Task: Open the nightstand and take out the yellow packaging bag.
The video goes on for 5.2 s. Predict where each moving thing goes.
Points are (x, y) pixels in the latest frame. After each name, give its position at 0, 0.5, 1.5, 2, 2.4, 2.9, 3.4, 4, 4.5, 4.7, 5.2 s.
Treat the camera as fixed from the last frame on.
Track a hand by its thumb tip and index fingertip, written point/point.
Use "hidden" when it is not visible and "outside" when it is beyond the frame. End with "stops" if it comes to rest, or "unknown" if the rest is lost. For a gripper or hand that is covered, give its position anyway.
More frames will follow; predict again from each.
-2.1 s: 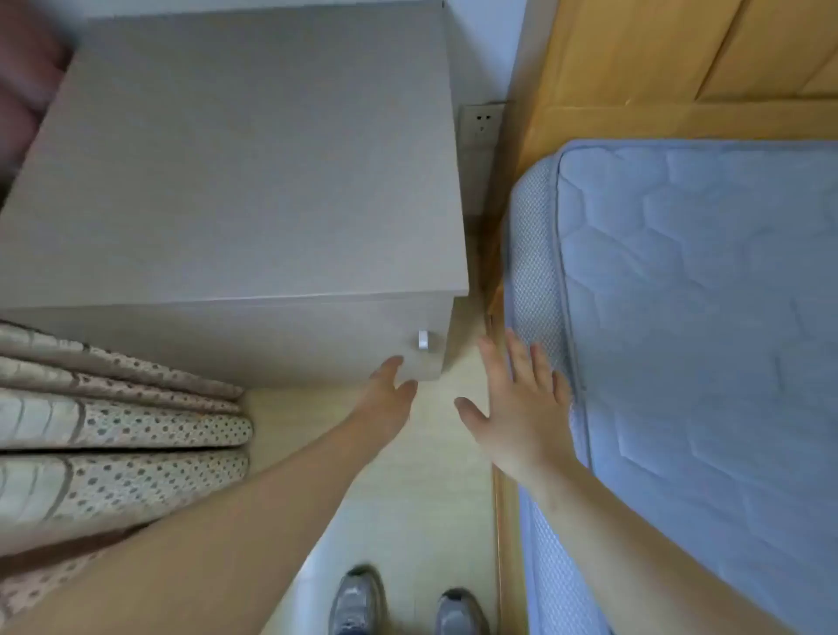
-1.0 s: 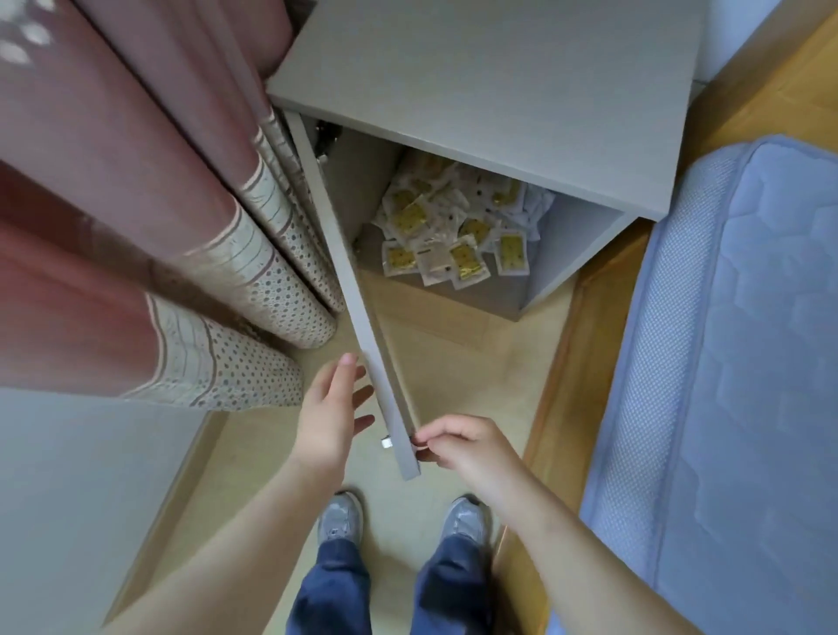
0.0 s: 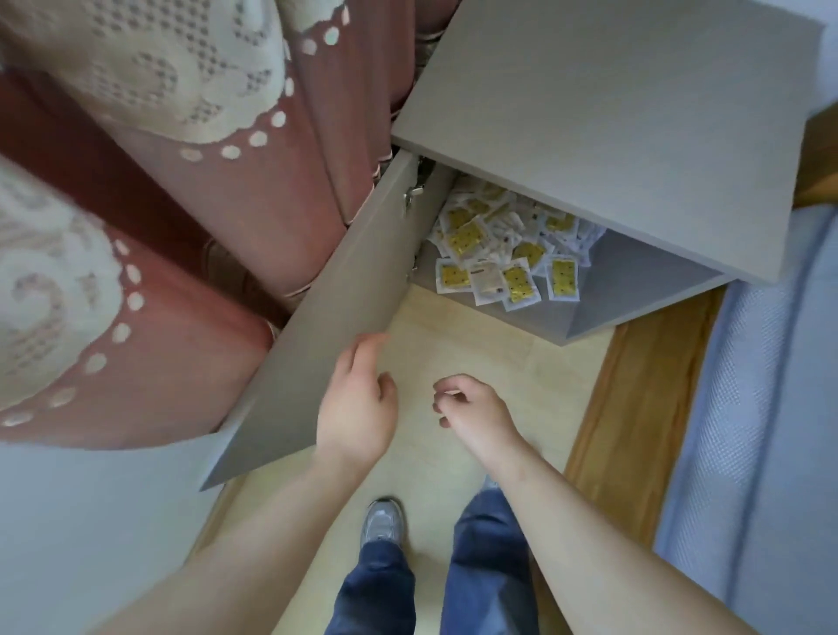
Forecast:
gray nightstand door: (325, 327) (384, 272) stops
bunch of yellow and white packets: (504, 281) (504, 281) (506, 282) (497, 289) (491, 304) (483, 308) (465, 289) (464, 294) (462, 295) (463, 296) (453, 318)
left hand: (379, 374)/(387, 325) (485, 306)/(490, 284) (490, 278)/(462, 245) (493, 286)/(480, 265) (486, 292)/(450, 281) (480, 306)/(480, 303) (460, 295)/(463, 292) (449, 287)/(455, 289) (460, 293)/(457, 285) (459, 291)/(458, 284) (447, 308)/(434, 306)
right hand: (440, 394)/(427, 386) (542, 335)/(538, 325) (540, 277)/(573, 274) (498, 286)/(509, 272) (490, 290)/(507, 274) (492, 298)/(502, 286) (483, 280)/(493, 269) (479, 286)/(481, 291) (465, 288)/(468, 284) (470, 288)/(471, 282) (464, 314)/(462, 312)

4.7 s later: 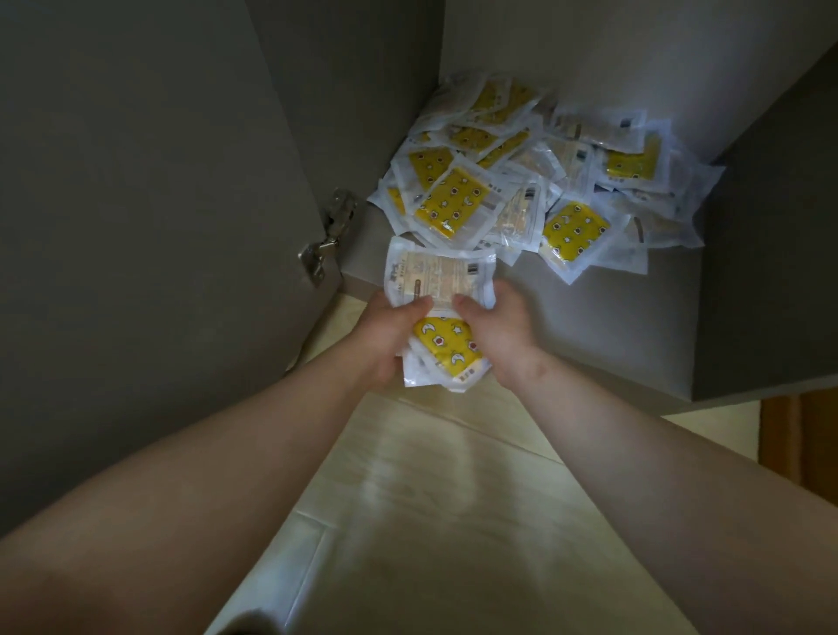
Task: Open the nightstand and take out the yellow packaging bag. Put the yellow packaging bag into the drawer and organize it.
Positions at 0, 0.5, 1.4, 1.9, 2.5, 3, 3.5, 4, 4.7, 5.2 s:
bunch of yellow and white packets: (441, 312) (413, 364) hidden hidden hidden hidden hidden hidden hidden hidden
left hand: (432, 302)/(431, 288) (395, 335)/(365, 333) unknown
right hand: (456, 293)/(458, 282) (444, 352)/(438, 348) unknown

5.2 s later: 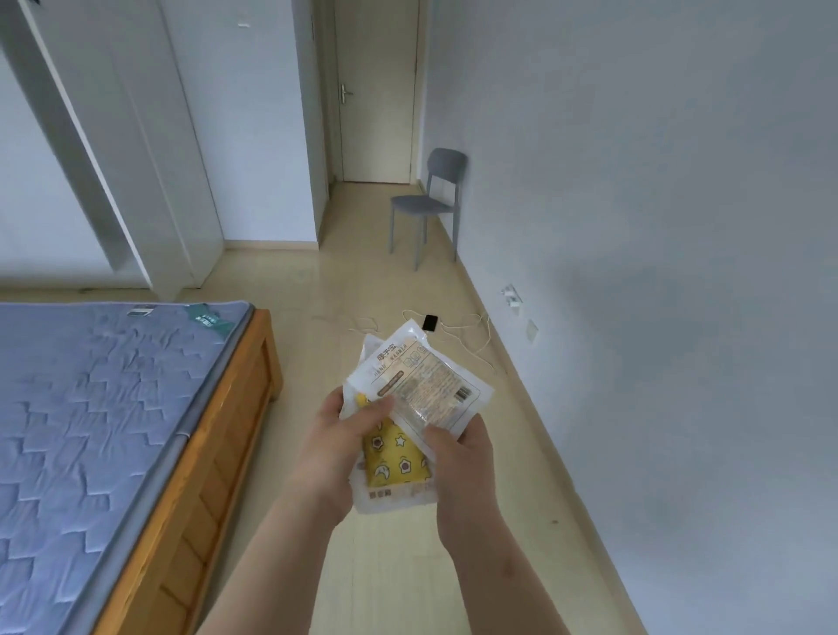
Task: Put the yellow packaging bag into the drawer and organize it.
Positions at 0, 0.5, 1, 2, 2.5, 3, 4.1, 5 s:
bunch of yellow and white packets: (407, 416) (328, 254) (275, 191) (191, 141) (84, 141) outside outside outside
left hand: (392, 392)/(378, 379) (315, 243)/(307, 236) (266, 184)/(262, 178) (182, 138)/(180, 132) (74, 138)/(71, 132) outside outside outside
right hand: (423, 434)/(421, 400) (337, 247)/(338, 238) (282, 190)/(282, 185) (197, 141)/(193, 137) (86, 142)/(79, 140) outside outside outside

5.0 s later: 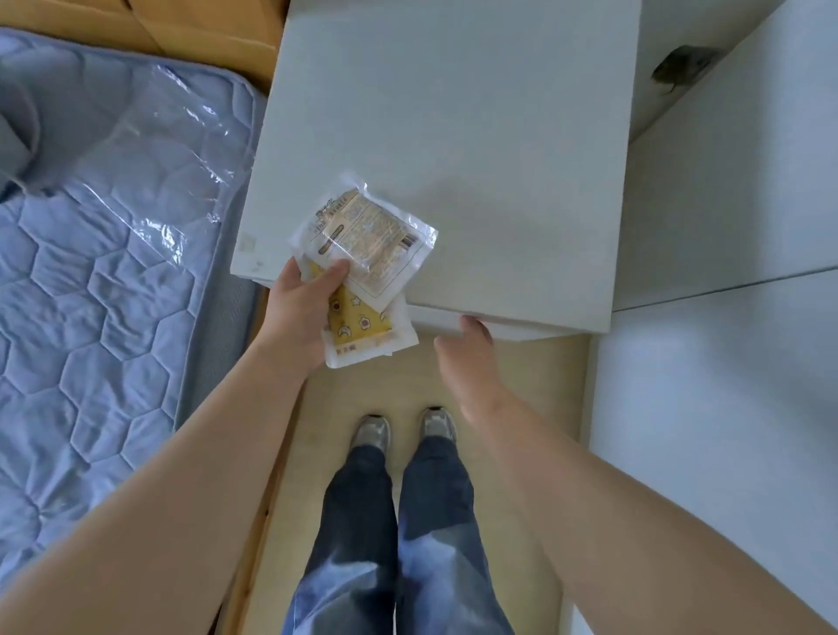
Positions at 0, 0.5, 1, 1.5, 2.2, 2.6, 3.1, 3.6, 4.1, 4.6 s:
bunch of yellow and white packets: (361, 270) (360, 283) (343, 320) (353, 345) (354, 402) (375, 383) (371, 366) (379, 366) (375, 383) (380, 383)
white nightstand drawer: (426, 318) (423, 320) (416, 327) (404, 390) (397, 404) stops
left hand: (347, 261)/(340, 241) (344, 280)/(341, 258) (329, 313)/(326, 289) (339, 332)/(335, 313) (361, 387)/(358, 368) (356, 375)/(348, 354) (372, 360)/(368, 344) (363, 361)/(362, 352) (354, 376)/(351, 377) (375, 404)/(371, 339)
right hand: (439, 342)/(427, 322) (429, 355)/(440, 302) (437, 379)/(431, 314) (435, 388)/(426, 399) (384, 363)/(407, 345) (442, 345)/(452, 350) (373, 367)/(396, 381) (378, 373)/(389, 357) (391, 376)/(394, 368) (417, 378)/(417, 381)

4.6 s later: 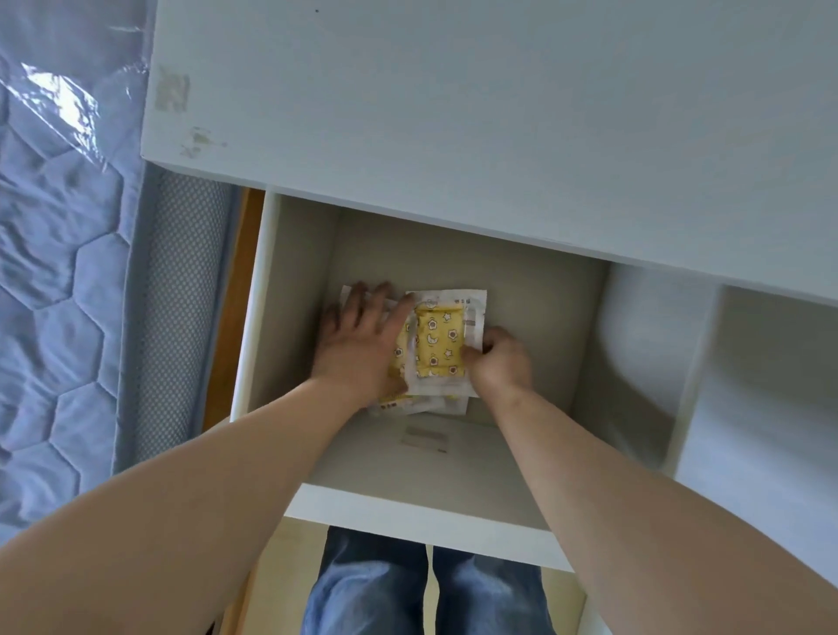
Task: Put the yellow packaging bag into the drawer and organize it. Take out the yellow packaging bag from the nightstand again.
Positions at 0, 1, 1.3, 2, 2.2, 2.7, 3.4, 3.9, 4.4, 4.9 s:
bunch of yellow and white packets: (416, 348) (397, 352) (391, 346) (391, 355) (393, 356) (412, 393) (412, 393) (412, 393) hidden hidden
left hand: (407, 376)/(404, 284) (359, 304)/(364, 260) (394, 320)/(395, 279) (391, 373)/(410, 300) (391, 375)/(407, 302) (440, 355)/(430, 278) unknown
right hand: (468, 343)/(468, 347) (433, 347)/(431, 336) (423, 355)/(412, 352) (420, 370)/(422, 358) (434, 374)/(452, 369) (516, 369)/(524, 358) unknown

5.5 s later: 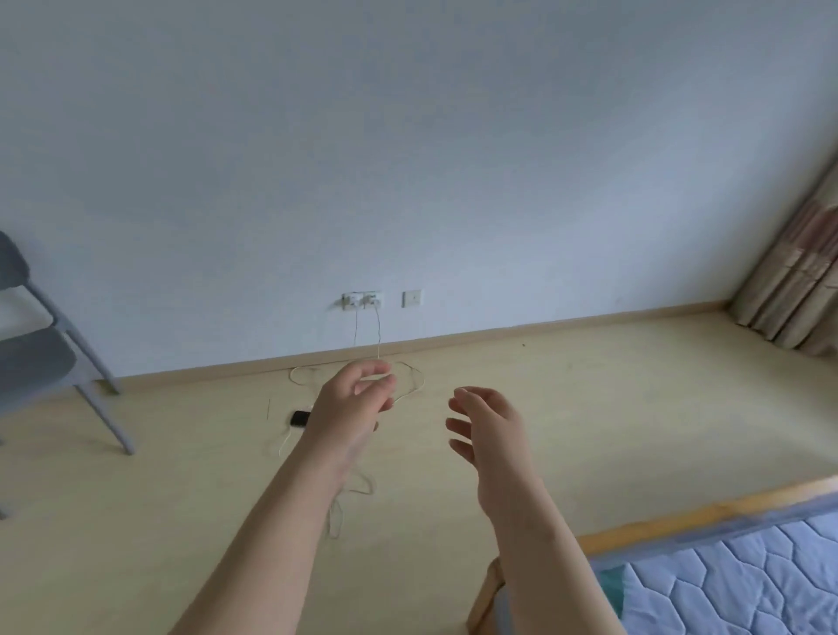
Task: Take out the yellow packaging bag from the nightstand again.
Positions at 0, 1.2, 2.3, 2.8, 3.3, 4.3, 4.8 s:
left hand: (398, 365)/(404, 358) (609, 209)/(613, 208) (824, 210)/(830, 207) outside outside outside outside
right hand: (460, 383)/(457, 382) (630, 230)/(628, 227) outside outside outside outside outside

